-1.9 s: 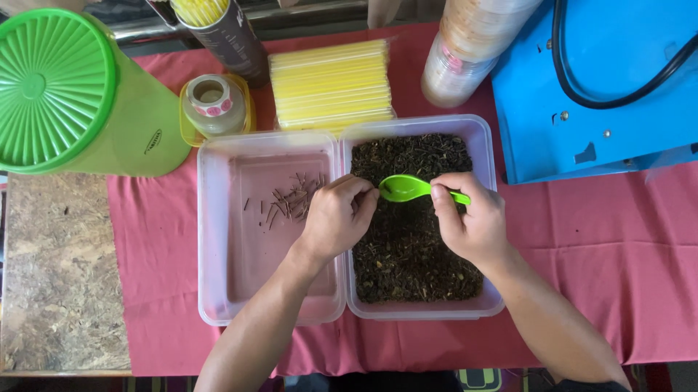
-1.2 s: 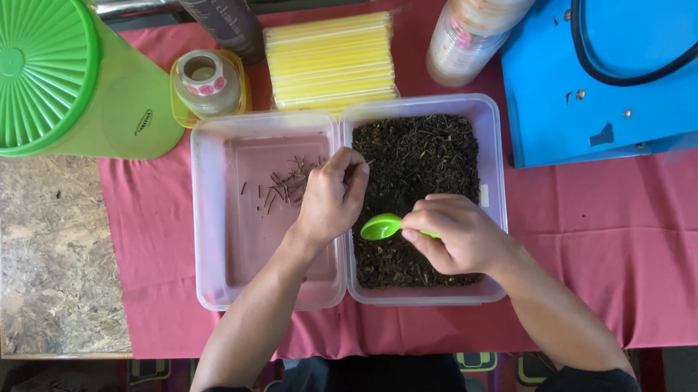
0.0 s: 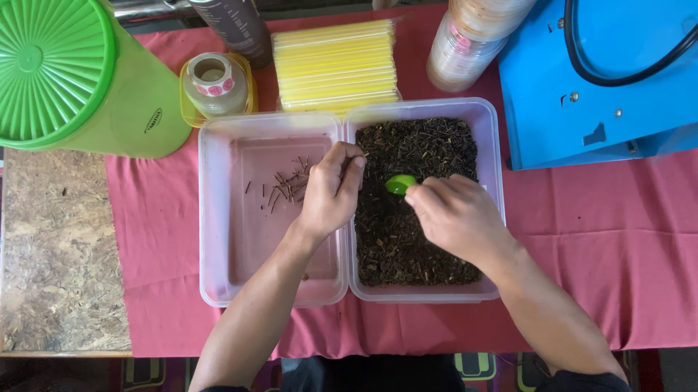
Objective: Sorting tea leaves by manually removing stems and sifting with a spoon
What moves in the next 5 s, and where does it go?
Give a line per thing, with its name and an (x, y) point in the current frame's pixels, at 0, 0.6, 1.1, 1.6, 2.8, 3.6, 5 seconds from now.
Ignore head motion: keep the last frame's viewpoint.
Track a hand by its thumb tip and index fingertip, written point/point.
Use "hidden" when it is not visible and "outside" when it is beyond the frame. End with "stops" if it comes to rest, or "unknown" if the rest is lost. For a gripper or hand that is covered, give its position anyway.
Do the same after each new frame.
small green plastic spoon: (404, 185) (429, 150) (417, 172) (403, 205) (401, 193) (419, 176) (419, 172)
left hand: (356, 158)/(363, 164) (365, 168)/(373, 169) (369, 171)/(372, 173) (373, 174)/(376, 174) (374, 174)/(378, 172) (381, 184)/(388, 181) (391, 190)/(379, 193)
right hand: (413, 195)/(410, 197) (446, 158)/(442, 156) (430, 176)/(429, 180) (418, 193)/(417, 206) (414, 191)/(412, 190) (448, 160)/(441, 163) (448, 161)/(443, 166)

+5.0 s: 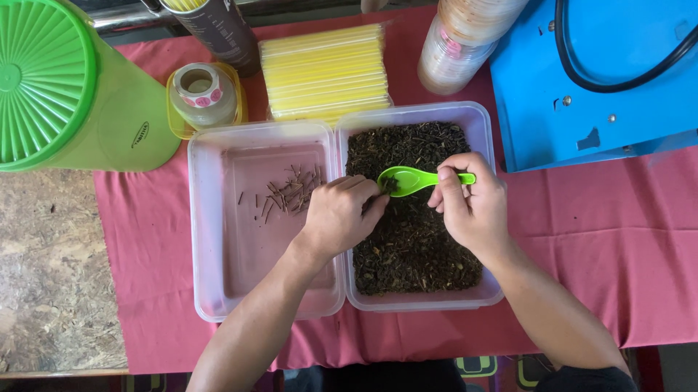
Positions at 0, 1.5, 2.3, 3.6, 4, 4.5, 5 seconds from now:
small green plastic spoon: (414, 180) (418, 176) (414, 168) (419, 159) (424, 170) (443, 145) (435, 167)
long curved brown tea stem: hidden (316, 182) (257, 177) stops
left hand: (387, 197)/(375, 201) (315, 194)/(315, 199) (316, 201)/(314, 200) (363, 192)/(357, 197) stops
right hand: (443, 169)/(438, 174) (441, 177)/(437, 175) (434, 181)/(423, 171) (437, 164)/(429, 159) (439, 181)/(442, 182) (460, 150)/(454, 150) (447, 161)/(446, 171)

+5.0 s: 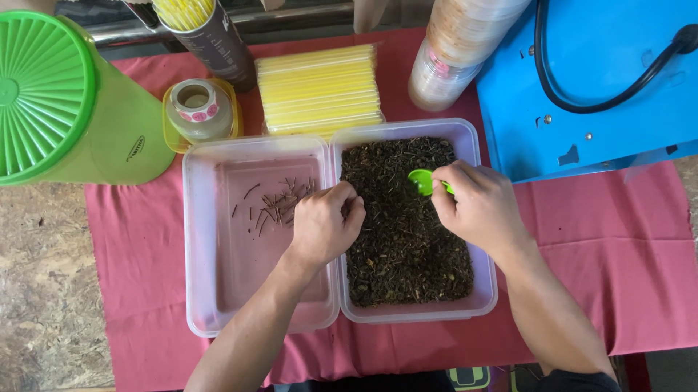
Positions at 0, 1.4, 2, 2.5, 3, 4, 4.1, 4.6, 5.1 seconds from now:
small green plastic spoon: (425, 181) (412, 167) (422, 208) (423, 186) (415, 177) (410, 183) (413, 182) (409, 188) (414, 181)
right hand: (437, 175)/(436, 185) (423, 176)/(414, 175) (436, 206)/(431, 214) (436, 185)/(435, 191) (429, 172)/(425, 174) (426, 175)/(421, 176) (429, 173)/(424, 176) (424, 178)/(418, 178) (434, 172)/(428, 173)

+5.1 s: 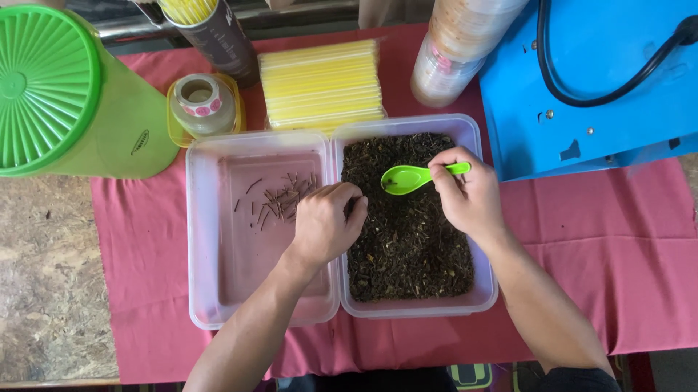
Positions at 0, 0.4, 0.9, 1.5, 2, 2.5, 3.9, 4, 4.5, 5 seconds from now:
small green plastic spoon: (416, 176) (404, 193) (410, 176) (403, 198) (393, 204) (397, 200) (396, 193) stops
left hand: (362, 199)/(359, 201) (369, 199)/(362, 200) (355, 191)/(356, 190) (346, 187)/(350, 195) (352, 186)/(353, 192) (355, 187)/(354, 191) (362, 204)/(356, 209) stops
right hand: (436, 167)/(430, 168) (420, 180)/(415, 179) (424, 186)/(417, 188) (418, 195)/(414, 200) (409, 201)/(401, 205) (413, 189)/(406, 193) (411, 185)/(404, 187) stops

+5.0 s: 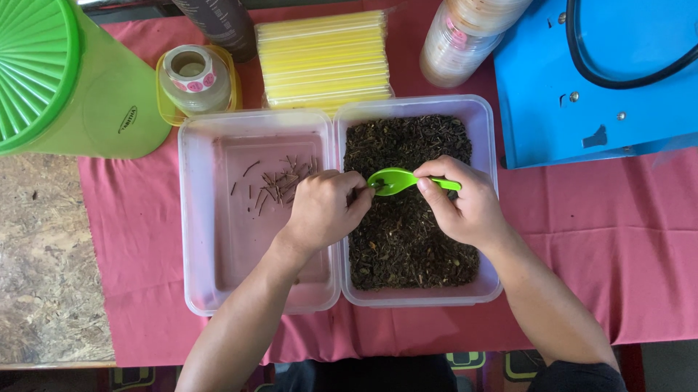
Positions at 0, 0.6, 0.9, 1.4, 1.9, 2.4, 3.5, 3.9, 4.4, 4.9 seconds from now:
small green plastic spoon: (404, 180) (405, 177) (404, 178) (414, 161) (426, 146) (412, 182) (419, 204) (423, 178) (427, 218) (471, 176)
left hand: (365, 191)/(359, 196) (377, 186)/(361, 191) (373, 187)/(358, 197) (368, 185)/(358, 196) (362, 179)/(361, 186) (360, 178)/(358, 182) (360, 181)/(356, 184) (359, 180)/(357, 184) (358, 178)/(356, 184) (355, 173)/(355, 183)
right hand: (420, 173)/(412, 173) (427, 175)/(420, 174) (425, 176)/(419, 175) (425, 177)/(417, 175) (436, 156)/(428, 155) (432, 199)/(410, 196) (437, 210)/(424, 210) (438, 179)/(437, 190) (443, 212)/(450, 230) (489, 169)/(492, 183)

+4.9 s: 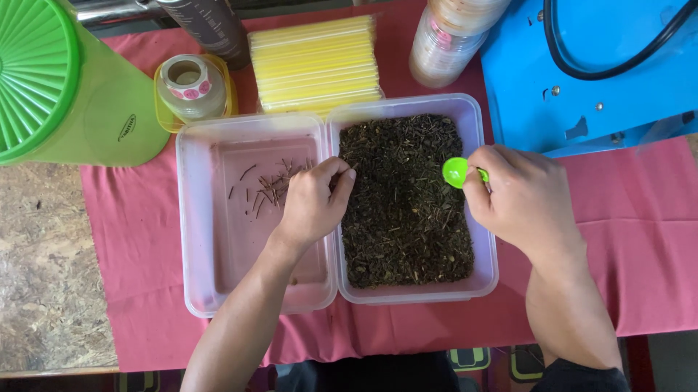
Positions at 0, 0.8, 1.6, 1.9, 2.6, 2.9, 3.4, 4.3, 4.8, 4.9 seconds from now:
small green plastic spoon: (459, 172) (430, 164) (388, 215) (406, 176) (383, 197) (418, 160) (426, 136) (403, 200) (423, 164) (424, 165)
right hand: (476, 164)/(480, 178) (441, 165)/(437, 174) (404, 216)/(404, 226) (422, 182)/(421, 192) (400, 217)/(382, 214) (427, 174)/(425, 174) (438, 152)/(433, 141) (417, 188)/(421, 202) (435, 166)/(432, 176) (438, 169)/(434, 178)

